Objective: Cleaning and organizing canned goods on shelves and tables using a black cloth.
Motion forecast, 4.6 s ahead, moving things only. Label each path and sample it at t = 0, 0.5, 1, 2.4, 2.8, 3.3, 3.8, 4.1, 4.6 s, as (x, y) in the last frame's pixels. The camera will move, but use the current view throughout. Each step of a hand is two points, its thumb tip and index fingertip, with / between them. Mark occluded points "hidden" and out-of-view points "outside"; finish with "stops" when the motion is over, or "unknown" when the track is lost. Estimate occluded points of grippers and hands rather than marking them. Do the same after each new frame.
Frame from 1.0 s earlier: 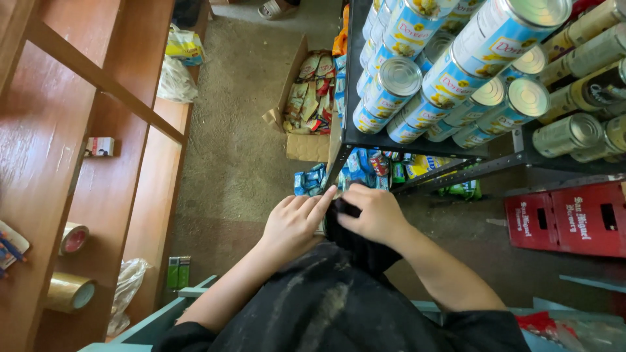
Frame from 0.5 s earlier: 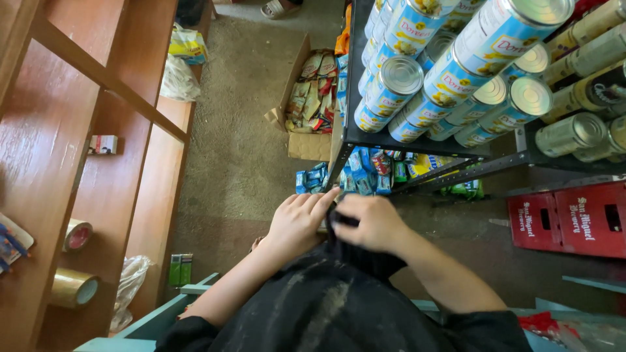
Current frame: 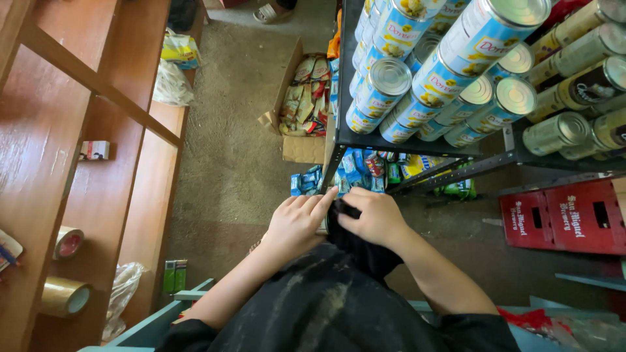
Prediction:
black cloth: (358, 244) (359, 257) (357, 252) (352, 257) (351, 247) (352, 251) (350, 260) (349, 257) (346, 233)
small green-labeled can: (321, 223) (320, 226) (321, 230) (315, 224) (313, 222) (312, 221) (310, 223) (309, 221) (305, 206)
left hand: (319, 233)/(333, 187) (317, 233)/(332, 188) (316, 232)/(334, 190) (316, 206)/(328, 195) (314, 205)/(324, 197) (311, 207)/(319, 198) (314, 208)/(320, 200) (311, 209)/(319, 199) (297, 218)/(310, 183)
right hand: (336, 223)/(346, 214) (331, 234)/(342, 224) (332, 232)/(346, 222) (328, 233)/(338, 224) (329, 225)/(337, 216) (326, 228)/(334, 219) (324, 237)/(335, 228) (320, 234)/(333, 225) (322, 210)/(327, 199)

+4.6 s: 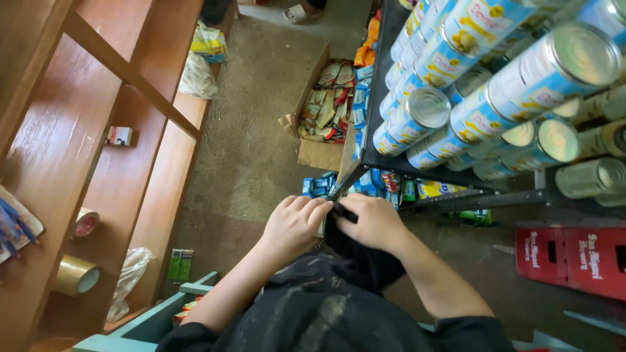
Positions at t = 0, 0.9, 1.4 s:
black cloth: (360, 253) (326, 228) (310, 226)
small green-labeled can: (322, 224) (284, 200) (275, 203)
left hand: (312, 234)/(329, 203) (287, 202)/(291, 174) (273, 193)/(278, 177)
right hand: (337, 228)/(343, 216) (305, 206)/(313, 194) (295, 218)/(304, 205)

